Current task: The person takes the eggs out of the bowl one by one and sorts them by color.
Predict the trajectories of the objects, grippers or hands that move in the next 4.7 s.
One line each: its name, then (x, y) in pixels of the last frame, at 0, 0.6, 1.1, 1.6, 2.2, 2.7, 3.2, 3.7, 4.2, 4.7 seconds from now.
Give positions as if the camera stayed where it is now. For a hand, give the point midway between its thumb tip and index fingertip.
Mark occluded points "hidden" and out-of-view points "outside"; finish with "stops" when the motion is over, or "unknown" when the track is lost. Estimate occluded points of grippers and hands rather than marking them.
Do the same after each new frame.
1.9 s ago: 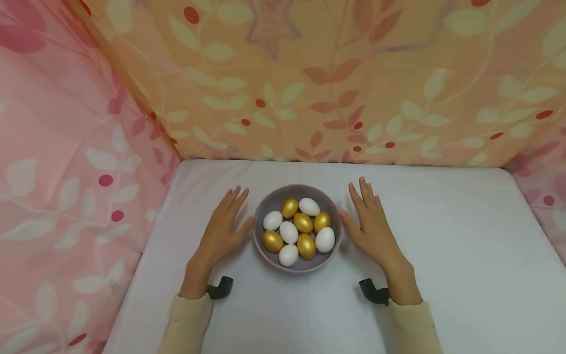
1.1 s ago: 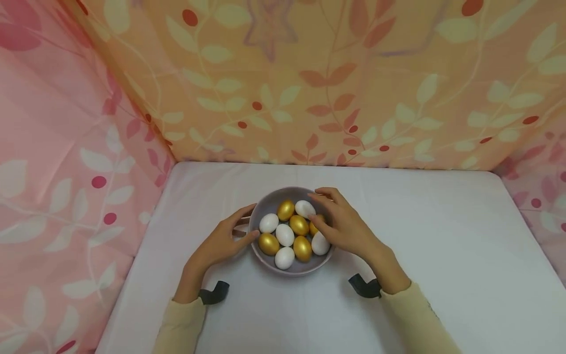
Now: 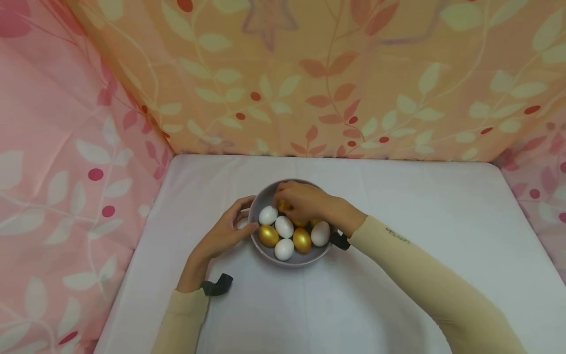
golden egg: (284, 205) (282, 209) (284, 211) (286, 208) (302, 195) (336, 185) (344, 196) (344, 195) (343, 196) (331, 195)
right hand: (278, 210) (279, 211) (282, 214) (283, 214) (299, 198) (333, 187) (342, 195) (340, 195) (343, 194) (345, 189)

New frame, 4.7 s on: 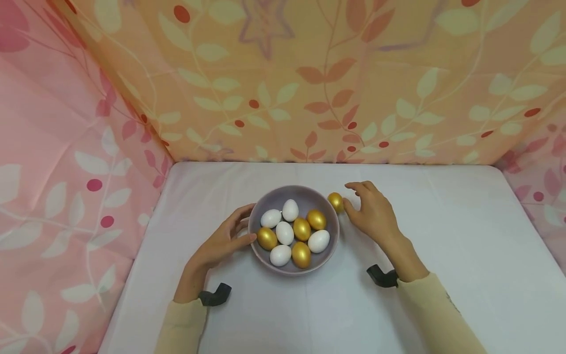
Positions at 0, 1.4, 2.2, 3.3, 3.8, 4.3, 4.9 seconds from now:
golden egg: (316, 219) (316, 219) hidden (300, 214) (311, 209) (323, 199) (344, 199)
right hand: (345, 195) (321, 199) (311, 221) (298, 217) (305, 212) (320, 200) (341, 197)

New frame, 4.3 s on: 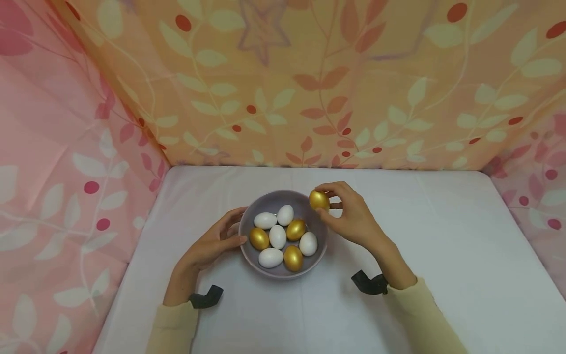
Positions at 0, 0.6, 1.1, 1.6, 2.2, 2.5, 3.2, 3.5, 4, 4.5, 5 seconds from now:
golden egg: (319, 201) (339, 201) (340, 206) (339, 207) (338, 206) stops
right hand: (316, 202) (336, 200) (339, 204) (337, 206) (338, 205) (340, 203) (336, 198) (319, 198) (289, 216) (293, 235) (292, 234)

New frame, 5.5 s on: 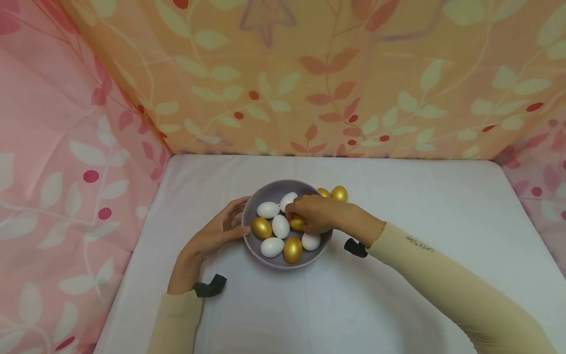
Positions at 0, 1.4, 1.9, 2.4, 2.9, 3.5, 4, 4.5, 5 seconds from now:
golden egg: (298, 221) (331, 193) (355, 189) (360, 191) (360, 196) stops
right hand: (297, 226) (328, 195) (355, 188) (359, 190) (359, 194) (358, 196) (358, 193) (362, 187) (354, 186)

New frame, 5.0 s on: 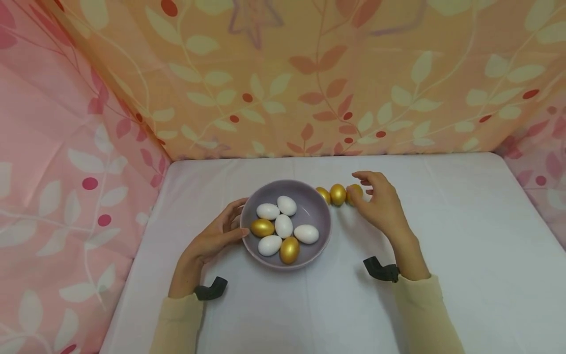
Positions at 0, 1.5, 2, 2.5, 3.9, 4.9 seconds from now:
golden egg: (262, 228) (261, 231) (258, 230) (260, 237) (290, 211) (333, 192)
right hand: (350, 183) (252, 241) (255, 234) (255, 238) (286, 214) (333, 194)

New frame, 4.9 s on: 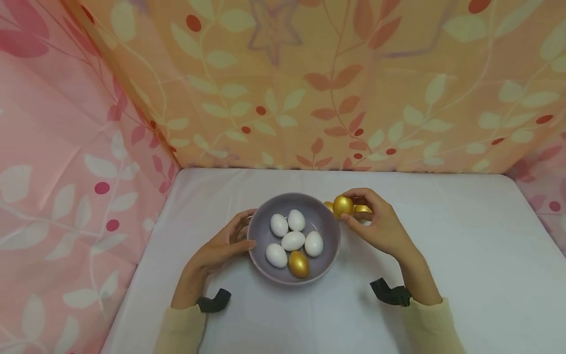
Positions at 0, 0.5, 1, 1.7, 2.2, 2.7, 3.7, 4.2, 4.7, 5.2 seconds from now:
golden egg: (343, 206) (362, 200) (376, 201) (381, 208) stops
right hand: (343, 209) (362, 201) (375, 200) (381, 207) (380, 207) (378, 206) (354, 198) (308, 227) (287, 247) (298, 269)

